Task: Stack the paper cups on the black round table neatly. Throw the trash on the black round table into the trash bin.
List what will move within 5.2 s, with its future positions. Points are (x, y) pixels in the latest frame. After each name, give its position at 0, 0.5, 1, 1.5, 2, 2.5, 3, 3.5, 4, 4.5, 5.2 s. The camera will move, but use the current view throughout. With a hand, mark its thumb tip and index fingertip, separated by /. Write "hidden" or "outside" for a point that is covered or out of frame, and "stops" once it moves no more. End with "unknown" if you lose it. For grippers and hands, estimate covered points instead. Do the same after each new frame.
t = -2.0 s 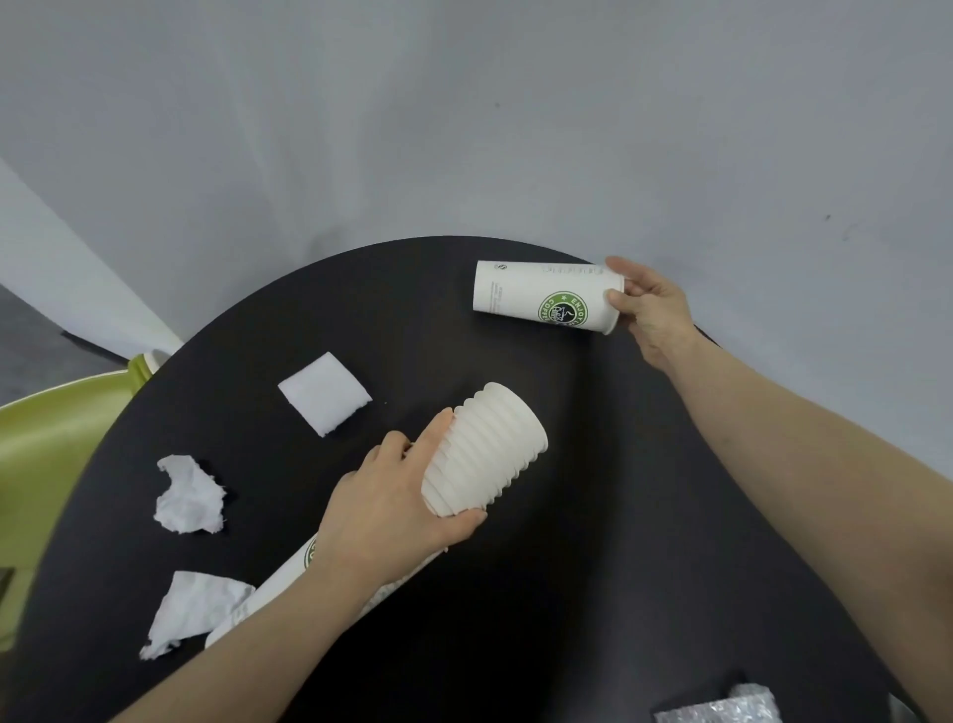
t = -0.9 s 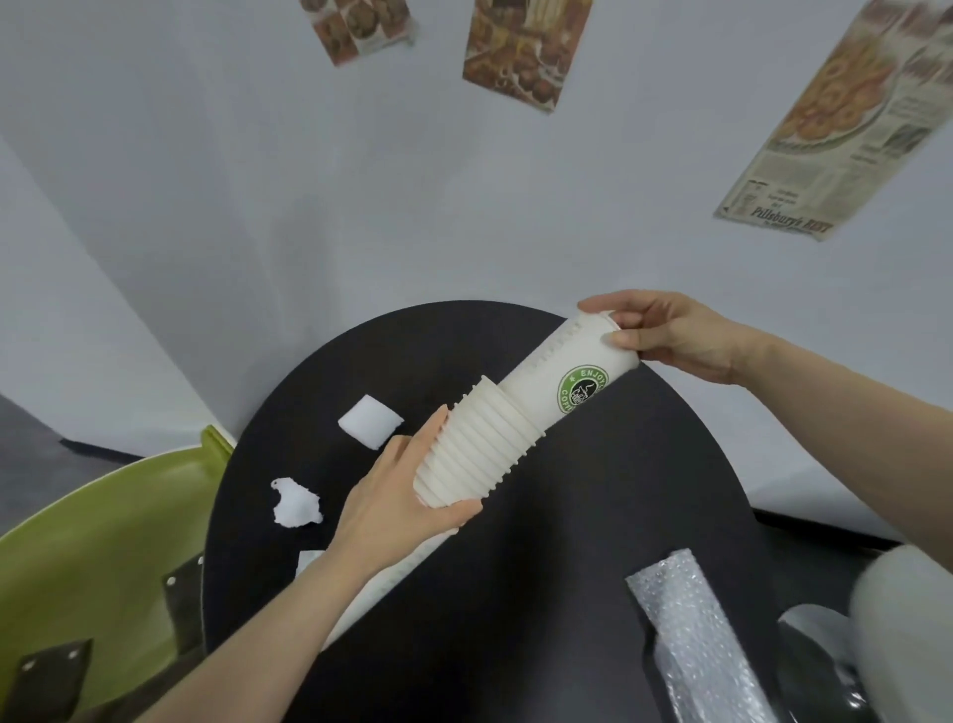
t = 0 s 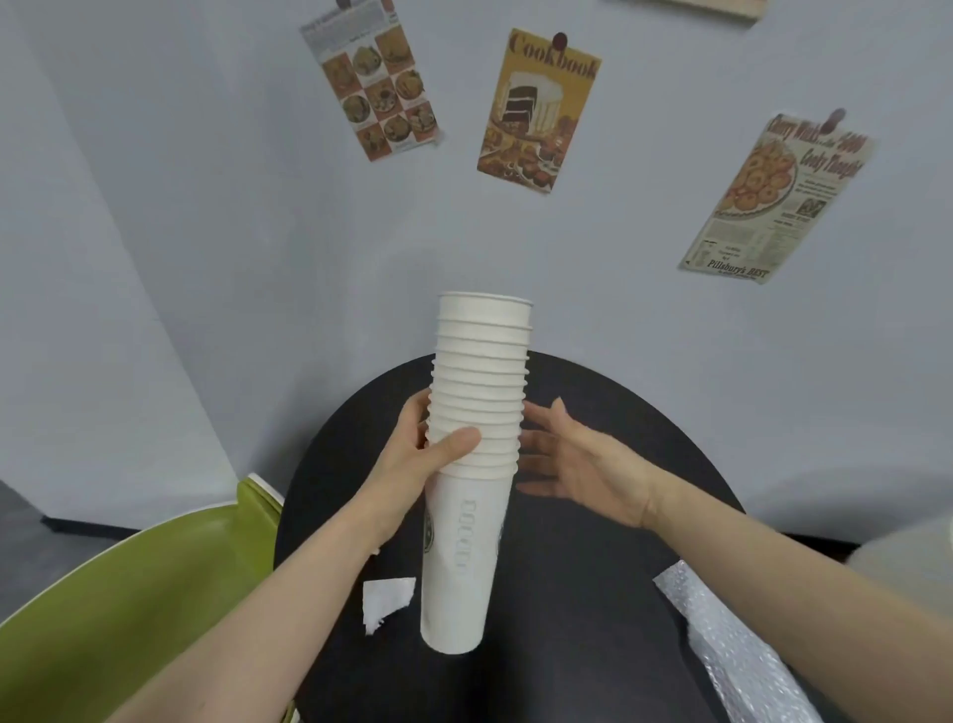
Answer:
tall stack of white paper cups: (471, 470) (510, 334) (494, 286) (480, 304) stops
white foam square: (409, 458) (409, 458) (409, 458) (409, 458) (409, 458) (409, 458) (409, 458) (402, 457) (440, 450) (585, 500) outside
ragged white tissue scrap: (354, 538) (354, 538) (354, 538) (354, 538) (354, 538) (354, 538) (354, 538) (357, 538) (374, 524) (492, 500) outside
left hand: (483, 445)/(454, 388) (502, 325)/(489, 267) (499, 255)/(483, 241) (483, 274)/(473, 263) (484, 277)/(460, 268) (439, 390)/(419, 354) (362, 554)/(373, 493) (358, 550)/(375, 519) (365, 534)/(372, 526) (490, 508)/(498, 507) outside
right hand: (543, 404)/(506, 404) (516, 339)/(524, 305) (497, 276)/(506, 257) (483, 284)/(493, 269) (483, 301)/(504, 279) (489, 408)/(511, 366) (396, 486)/(399, 435) (407, 476)/(394, 445) (441, 474)/(435, 436) (576, 530)/(591, 479) outside

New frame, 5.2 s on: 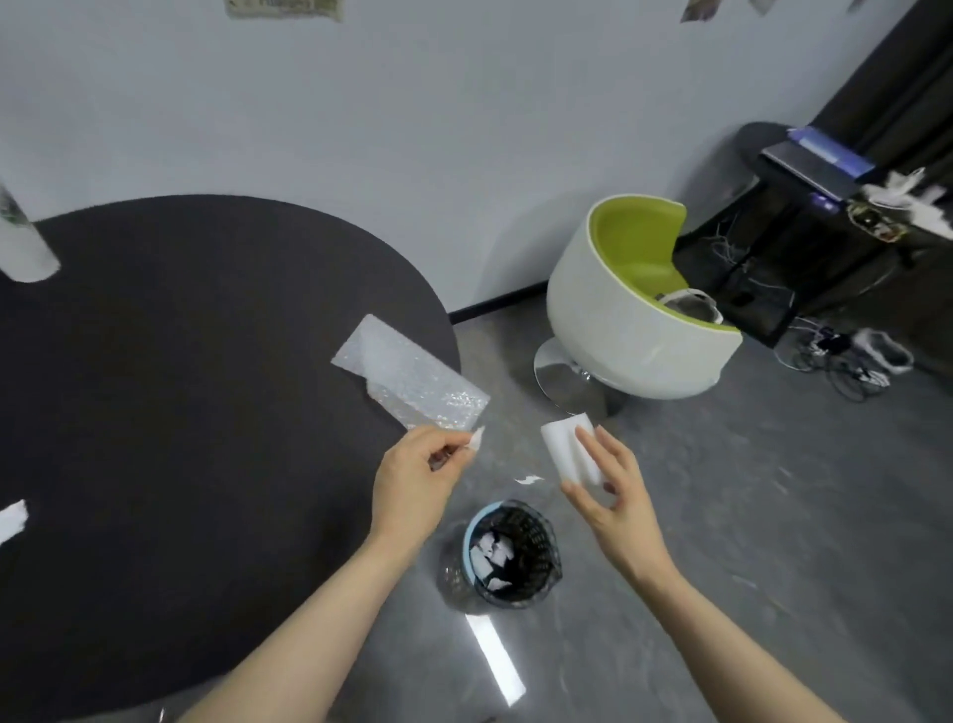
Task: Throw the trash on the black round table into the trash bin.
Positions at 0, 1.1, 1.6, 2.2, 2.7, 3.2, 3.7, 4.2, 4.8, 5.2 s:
white foam square: (570, 450) (525, 552) hidden hidden hidden hidden hidden hidden hidden hidden
ragged white tissue scrap: (474, 440) (515, 546) hidden hidden hidden hidden hidden hidden hidden hidden
torn white paper piece: (12, 520) (12, 520) (12, 520) (12, 520) (12, 520) outside (29, 525) (277, 448) (508, 485) (504, 527)
bubble wrap sheet: (412, 379) (412, 379) (412, 379) (412, 379) (356, 373) (300, 391) (313, 402) (422, 391) (560, 484) (529, 541)
left hand: (471, 451)/(475, 440) (517, 556)/(517, 542) (548, 513)/(551, 493) (333, 478)/(328, 450) (93, 528)/(81, 496) (21, 546)/outside (0, 543)/(6, 514) (279, 450)/(281, 431) (514, 482)/(517, 473) (511, 526)/(511, 520)
right hand: (562, 480)/(576, 430) (532, 566)/(543, 539) (572, 535)/(583, 492) (430, 444)/(422, 393) (341, 452)/(341, 403) (292, 481)/(279, 438) (316, 480)/(313, 431) (438, 466)/(439, 422) (562, 538)/(565, 511) (526, 559)/(528, 541)

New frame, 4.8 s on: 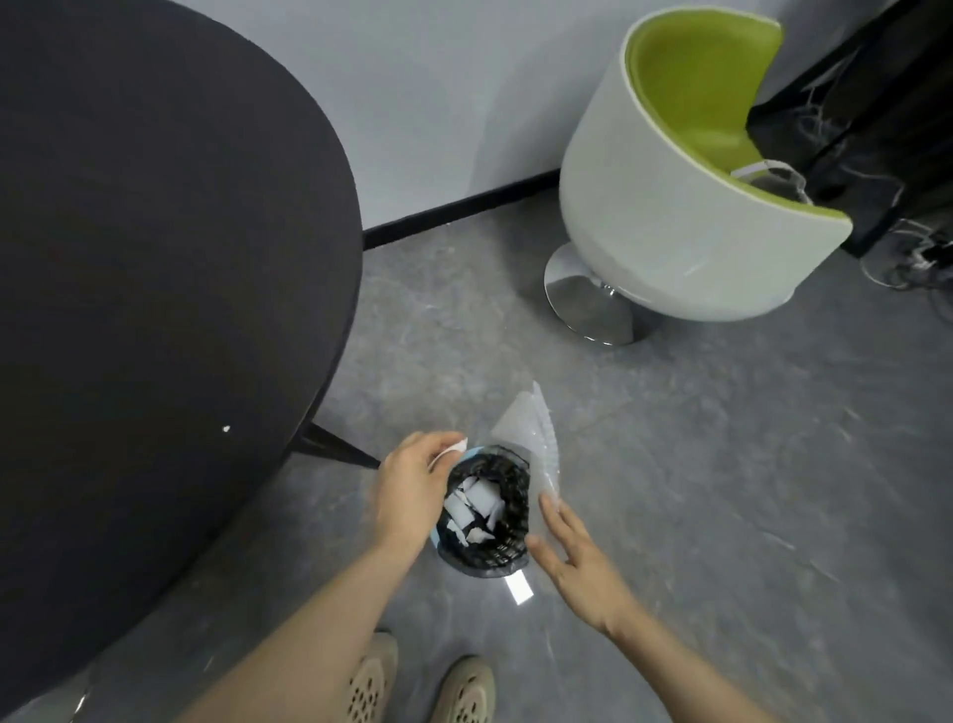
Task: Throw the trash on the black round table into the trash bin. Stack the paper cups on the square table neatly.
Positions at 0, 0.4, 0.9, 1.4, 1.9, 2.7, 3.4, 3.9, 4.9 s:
torn white paper piece: (451, 449) (474, 485) hidden hidden hidden hidden hidden hidden hidden
bubble wrap sheet: (536, 447) (504, 505) (481, 538) (481, 538) (481, 538) hidden hidden hidden hidden
left hand: (455, 448)/(462, 434) (479, 486)/(481, 478) (487, 496)/(488, 473) (574, 466)/(575, 436) unknown
right hand: (525, 535)/(539, 489) (495, 532)/(501, 505) (525, 512)/(534, 480) (648, 523)/(665, 471) unknown

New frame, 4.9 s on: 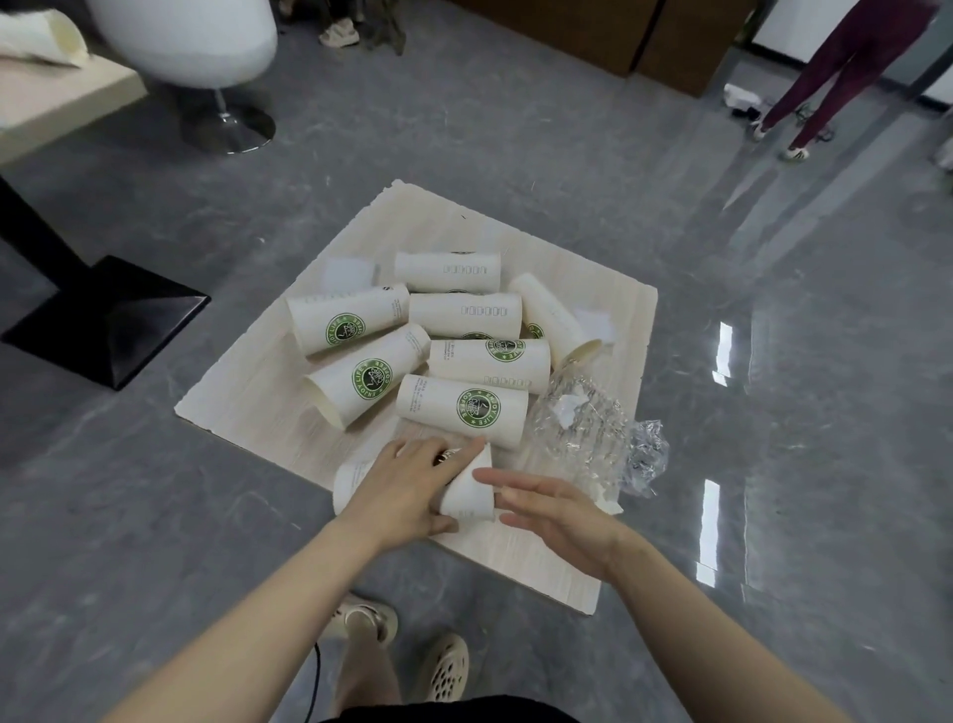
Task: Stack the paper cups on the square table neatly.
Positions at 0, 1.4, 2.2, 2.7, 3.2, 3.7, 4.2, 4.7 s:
white paper cup with green logo: (417, 483) (345, 459) (359, 470) (350, 446) (359, 431) (376, 422) (371, 418) (374, 408)
white paper cup with green logo: (463, 408) (495, 406) (444, 446) hidden hidden hidden hidden hidden
white paper cup with green logo: (488, 362) (488, 362) (488, 362) (488, 362) (486, 382) (520, 377) (529, 381) (492, 391)
left hand: (460, 523)/(484, 431) (395, 477)/(394, 387) (419, 492)/(414, 393) (411, 457)/(402, 358) (418, 445)/(411, 345) (435, 440)/(435, 341) (427, 440)/(435, 340) (432, 436)/(453, 334)
right hand: (499, 494)/(474, 475) (567, 416)/(548, 399) (452, 443)/(429, 433) (544, 374)/(539, 357) (537, 385)/(530, 372) (574, 391)/(573, 358) (586, 379)/(583, 353) (518, 381)/(509, 360)

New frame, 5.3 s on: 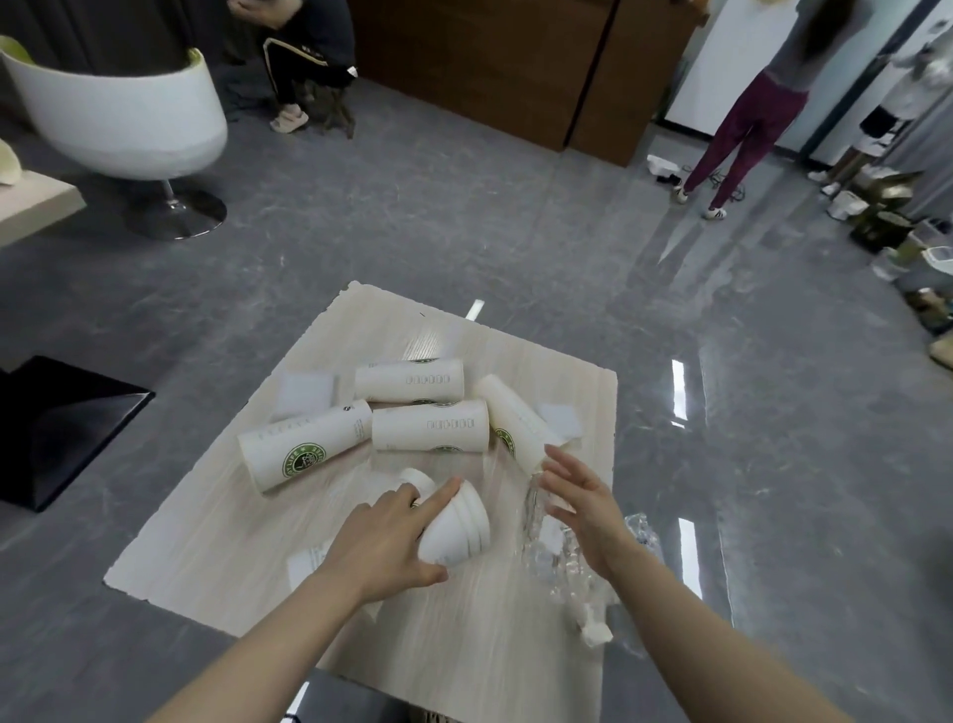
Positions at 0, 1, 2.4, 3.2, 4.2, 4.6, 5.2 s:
white paper cup with green logo: (390, 546) (393, 525) (339, 561) (137, 669) (130, 676) (142, 665) (190, 610)
white paper cup with green logo: (518, 423) (559, 428) (454, 521) hidden hidden hidden hidden
white paper cup with green logo: (412, 484) (412, 484) hidden (360, 554) (396, 586) (441, 579) (418, 469)
left hand: (454, 562)/(459, 463) (455, 539)/(454, 442) (427, 577)/(428, 459) (249, 638)/(203, 521) (233, 657)/(196, 534) (242, 654)/(209, 527) (289, 599)/(254, 486)
right hand: (537, 477)/(541, 449) (592, 447)/(602, 420) (451, 525)/(439, 488) (335, 592)/(314, 533) (353, 573)/(313, 534) (395, 563)/(340, 535) (472, 427)/(448, 406)

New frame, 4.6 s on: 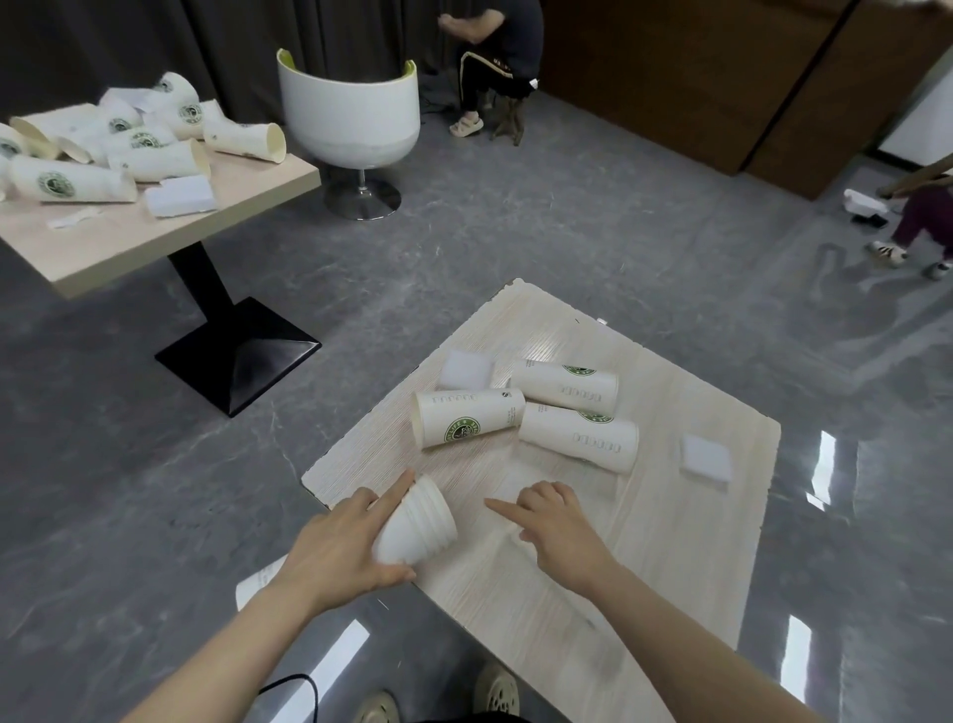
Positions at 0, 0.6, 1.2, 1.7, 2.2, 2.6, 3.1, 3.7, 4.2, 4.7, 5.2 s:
white paper cup with green logo: (350, 552) (388, 521) (433, 507) (464, 503) (451, 514) (458, 502) (477, 508) (467, 488) (456, 480) (458, 491) (450, 508)
white paper cup with green logo: (573, 574) (579, 463) (569, 482) hidden hidden hidden hidden hidden hidden hidden hidden
white paper cup with green logo: (579, 437) (579, 437) (579, 437) (579, 437) (580, 441) (627, 458) (595, 479) hidden hidden hidden hidden
white paper cup with green logo: (564, 386) (564, 386) (564, 386) (564, 386) (564, 386) (564, 386) (564, 386) (564, 386) (566, 394) (626, 400) (574, 447)
left hand: (417, 572)/(407, 460) (456, 540)/(449, 437) (504, 538)/(509, 429) (542, 519)/(529, 417) (524, 519)/(504, 425) (527, 515)/(517, 422) (551, 531)/(548, 432) (534, 498)/(518, 404) (520, 491)/(497, 403) (526, 505)/(509, 410) (522, 527)/(508, 424)
right hand: (529, 545)/(489, 503) (642, 437)/(623, 412) (585, 468)/(572, 439) (622, 449)/(629, 420) (622, 462)/(621, 439) (685, 462)/(681, 436) (613, 471)/(596, 443) (611, 409)/(616, 380) (604, 409)/(602, 390) (688, 407)/(681, 380) (595, 442)/(577, 420)

